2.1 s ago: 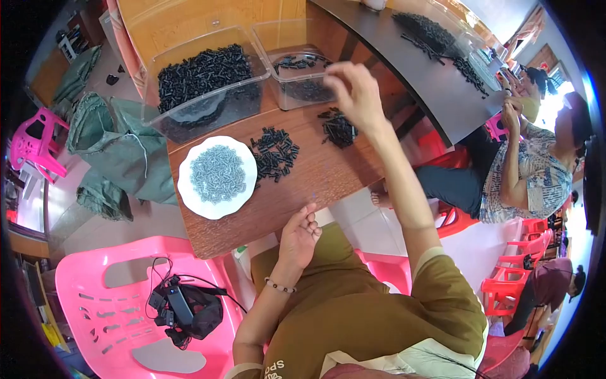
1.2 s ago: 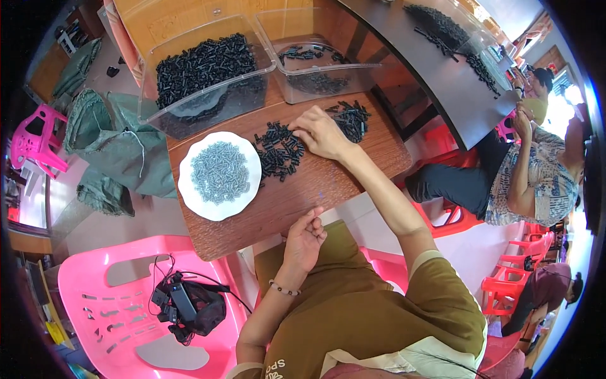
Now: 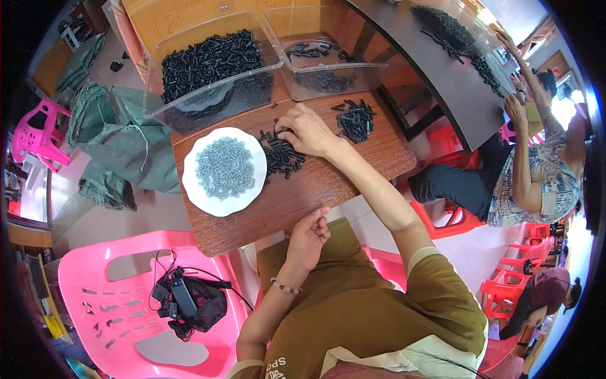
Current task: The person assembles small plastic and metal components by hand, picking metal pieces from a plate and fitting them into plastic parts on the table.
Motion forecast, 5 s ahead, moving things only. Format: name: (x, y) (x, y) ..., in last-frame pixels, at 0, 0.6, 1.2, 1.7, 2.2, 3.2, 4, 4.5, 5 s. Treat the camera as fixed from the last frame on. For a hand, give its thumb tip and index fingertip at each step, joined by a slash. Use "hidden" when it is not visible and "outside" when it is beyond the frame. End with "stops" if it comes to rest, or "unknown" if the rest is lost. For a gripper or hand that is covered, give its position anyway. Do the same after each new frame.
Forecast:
small black plastic sleeve: hidden hidden (307, 203) (297, 205) (292, 205) hidden (243, 173) (257, 179) (276, 185)
small metal spring: hidden hidden hidden hidden hidden (232, 153) (249, 160) (263, 175) hidden
left hand: (315, 213)/(325, 210) (307, 206)/(319, 201) (301, 205)/(310, 198) (292, 208)/(299, 201) (292, 210)/(293, 200) (235, 162)/(231, 160) (232, 169)/(242, 161) (251, 174)/(259, 164) (268, 178)/(275, 169)
right hand: (285, 135)/(282, 128) (329, 207)/(322, 199) (290, 166)/(285, 157) (246, 169)/(244, 163) (241, 165)/(241, 162) (230, 149)/(229, 150) (259, 156)/(260, 154) (272, 173)/(275, 170) (289, 187)/(288, 175)

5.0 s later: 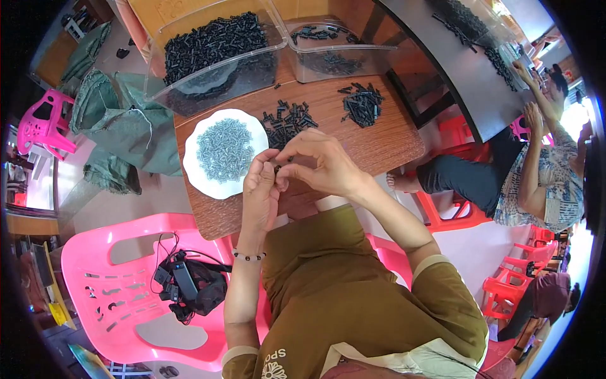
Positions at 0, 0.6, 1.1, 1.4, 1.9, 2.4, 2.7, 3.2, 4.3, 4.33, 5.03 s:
small black plastic sleeve: (276, 168) (321, 187) (308, 189) (305, 194) (304, 192) (310, 185) (322, 182) (330, 186) (332, 186) (332, 187) (337, 189)
small black plastic plunger: hidden hidden hidden hidden hidden (325, 164) (334, 189) (341, 193) stops
left hand: (268, 161)/(276, 152) (312, 187)/(320, 183) (299, 188)/(308, 184) (296, 194)/(305, 189) (296, 192)/(306, 183) (303, 186)/(311, 176) (314, 182)/(324, 172) (322, 187)/(330, 180) (325, 189)/(332, 177) (325, 189)/(333, 177) (332, 194)/(338, 183)
right hand: (289, 171)/(288, 158) (330, 192)/(331, 185) (325, 175)/(324, 166) (318, 109)/(315, 106) (312, 112)/(312, 109) (332, 171)/(334, 162) (341, 195)/(343, 187) (346, 201)/(347, 189) (350, 202)/(350, 198) stops

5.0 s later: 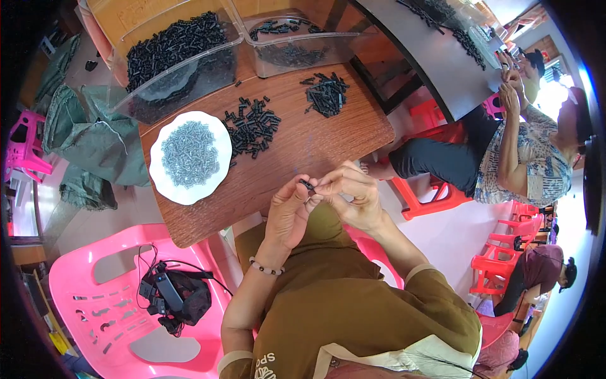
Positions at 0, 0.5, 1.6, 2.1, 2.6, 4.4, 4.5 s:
small black plastic sleeve: (305, 183) (307, 185) (305, 184) (308, 184) (310, 187) (314, 192) (314, 192)
small black plastic plunger: (312, 188) (313, 190) (315, 189) (316, 191) (317, 193) (321, 197) (320, 197)
left hand: (300, 188)/(305, 177) (304, 188)/(312, 182) (298, 190)/(305, 178) (301, 189)/(309, 183) (304, 193)/(313, 187) (311, 195)/(318, 192) (312, 196)/(319, 192)

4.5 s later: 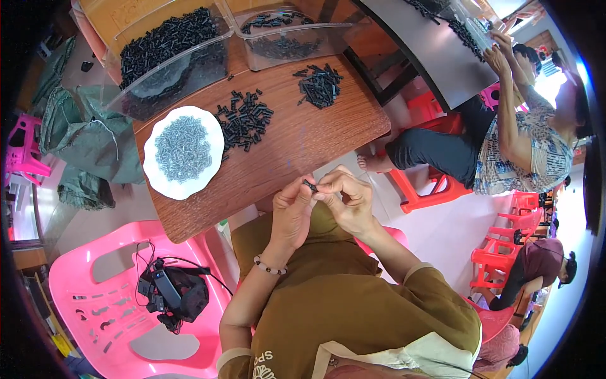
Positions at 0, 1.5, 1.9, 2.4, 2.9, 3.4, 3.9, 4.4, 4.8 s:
small black plastic sleeve: (307, 183) (314, 186) (316, 188) (318, 190) (324, 198) (328, 202) (320, 192) (318, 193) (323, 197)
small black plastic plunger: (313, 189) (322, 192) (323, 195) (324, 197) (331, 203) (333, 207) (325, 198) (322, 198) (327, 201)
left hand: (304, 187)/(312, 183) (307, 191)/(317, 189) (308, 191)/(322, 187) (310, 193)/(322, 191) (314, 201)/(325, 200) (319, 206)/(329, 203) (311, 197)/(323, 195) (309, 197)/(322, 194) (316, 201)/(323, 198)
right hand: (317, 194)/(322, 193) (321, 199)/(330, 192) (325, 199)/(331, 194) (327, 202)/(336, 186) (338, 214)/(313, 187) (337, 217)/(319, 196) (329, 207)/(311, 183) (326, 208)/(308, 181) (329, 205)/(315, 191)

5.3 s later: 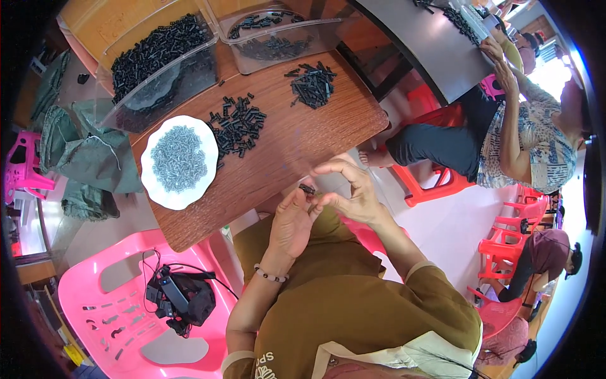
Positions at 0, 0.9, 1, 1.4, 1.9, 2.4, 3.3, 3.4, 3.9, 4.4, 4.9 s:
small black plastic sleeve: (305, 188) (310, 187) (310, 187) (305, 184) (309, 185) (312, 190) (298, 189) (293, 184) hidden hidden hidden
left hand: (296, 194)/(306, 182) (305, 191)/(312, 185) (304, 192)/(312, 184) (296, 190)/(305, 180) (296, 185)/(310, 179) (302, 189)/(313, 189) (286, 185)/(300, 185) (282, 181)/(295, 181) (281, 186)/(293, 184) (275, 189)/(286, 188) (278, 191)/(287, 191)
right hand: (320, 201)/(320, 171) (320, 194)/(325, 189) (320, 195)/(325, 187) (320, 195)/(324, 184) (319, 192)/(325, 185) (317, 208)/(309, 175) (310, 196)/(307, 179) (305, 191)/(304, 180) (278, 10)/(282, 10) (261, 92)/(261, 87) (267, 130)/(260, 124)

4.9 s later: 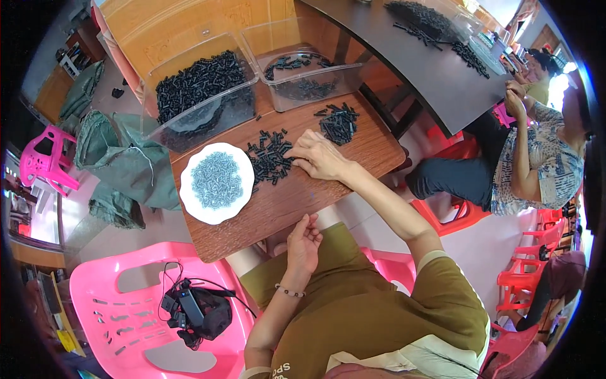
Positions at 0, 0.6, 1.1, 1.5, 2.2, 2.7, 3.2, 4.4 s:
small black plastic piece: hidden (302, 172) (304, 209) (303, 213) hidden hidden hidden hidden
small black plastic piece: hidden hidden hidden hidden hidden hidden (278, 164) (237, 163)
left hand: (305, 217)/(313, 218) (296, 212)/(306, 206) (295, 215)/(302, 212) (292, 215)/(299, 213) (291, 214)/(303, 214) (286, 212)/(301, 213) (279, 210)/(291, 206) (276, 215)/(281, 206)
right hand: (298, 162)/(292, 156) (306, 175)/(306, 171) (309, 212)/(307, 207) (310, 213)/(305, 206) (303, 196)/(303, 193) (280, 162)/(278, 154) (284, 170)/(280, 161) (233, 173)/(238, 170)

